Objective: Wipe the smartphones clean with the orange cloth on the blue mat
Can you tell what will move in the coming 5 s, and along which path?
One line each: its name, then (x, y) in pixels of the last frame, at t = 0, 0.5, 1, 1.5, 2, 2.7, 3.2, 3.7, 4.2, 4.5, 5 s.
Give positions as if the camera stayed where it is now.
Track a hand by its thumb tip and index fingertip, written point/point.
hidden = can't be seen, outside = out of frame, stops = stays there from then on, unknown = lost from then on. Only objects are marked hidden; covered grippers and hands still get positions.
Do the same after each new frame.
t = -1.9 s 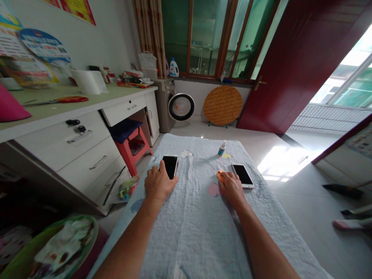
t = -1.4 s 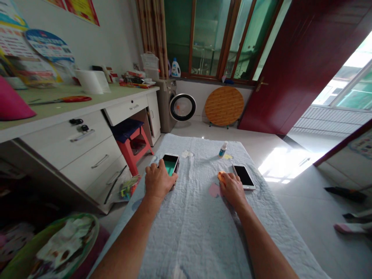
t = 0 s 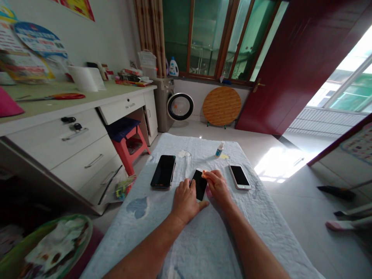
orange cloth: (205, 175) (204, 176) (199, 198) (203, 180) (202, 183) (208, 199) (194, 200) (208, 199) (193, 201) (196, 194) (206, 173)
right hand: (207, 177)/(202, 175) (206, 179)/(201, 177) (202, 199)/(196, 201) (208, 180)/(203, 174) (204, 186)/(201, 186) (214, 200)/(208, 201) (199, 200)/(194, 205) (214, 199)/(207, 202) (195, 197)/(190, 199) (200, 194)/(194, 196) (208, 173)/(205, 174)

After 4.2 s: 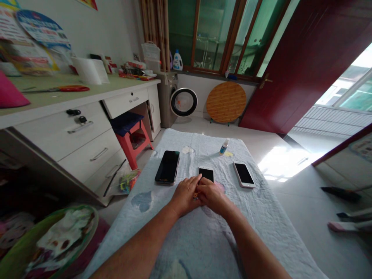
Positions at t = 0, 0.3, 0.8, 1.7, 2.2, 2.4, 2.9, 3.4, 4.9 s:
white smartphone: (206, 177) (205, 181) (207, 184) (206, 184) (206, 185) (205, 186) (205, 181) (206, 184) (206, 184)
orange cloth: (197, 197) (201, 190) (210, 169) (211, 168) (201, 166) (200, 173) (201, 190) (207, 166) (203, 180)
right hand: (200, 193)/(194, 195) (205, 190)/(199, 193) (212, 170)/(209, 171) (215, 170)/(211, 169) (204, 167)/(201, 168) (202, 176)/(198, 176) (208, 190)/(200, 193) (210, 167)/(207, 166) (208, 183)/(202, 183)

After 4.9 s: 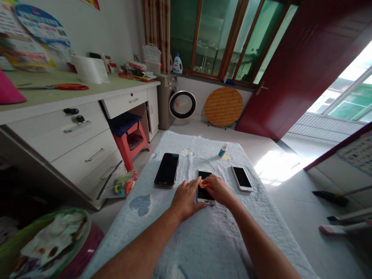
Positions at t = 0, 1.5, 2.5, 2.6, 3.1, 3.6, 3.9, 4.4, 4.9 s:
orange cloth: (203, 184) (202, 167) (206, 167) (211, 168) (216, 183) (220, 202) (221, 198) (216, 178) (214, 174)
right hand: (207, 186)/(201, 186) (203, 168)/(202, 169) (207, 168)/(207, 170) (211, 169)/(211, 172) (220, 182)/(216, 186) (223, 199)/(221, 204) (223, 197)/(220, 200) (219, 179)/(214, 180) (216, 175)/(214, 176)

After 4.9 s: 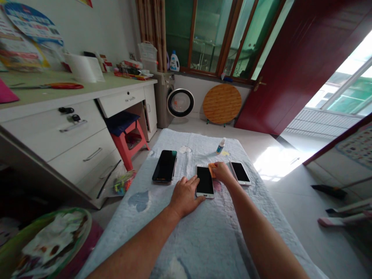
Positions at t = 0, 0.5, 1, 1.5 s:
orange cloth: (212, 170) (217, 196) (216, 189) (209, 164)
right hand: (214, 170)/(212, 172) (218, 193)/(219, 198) (216, 187)/(216, 191) (211, 165)/(209, 167)

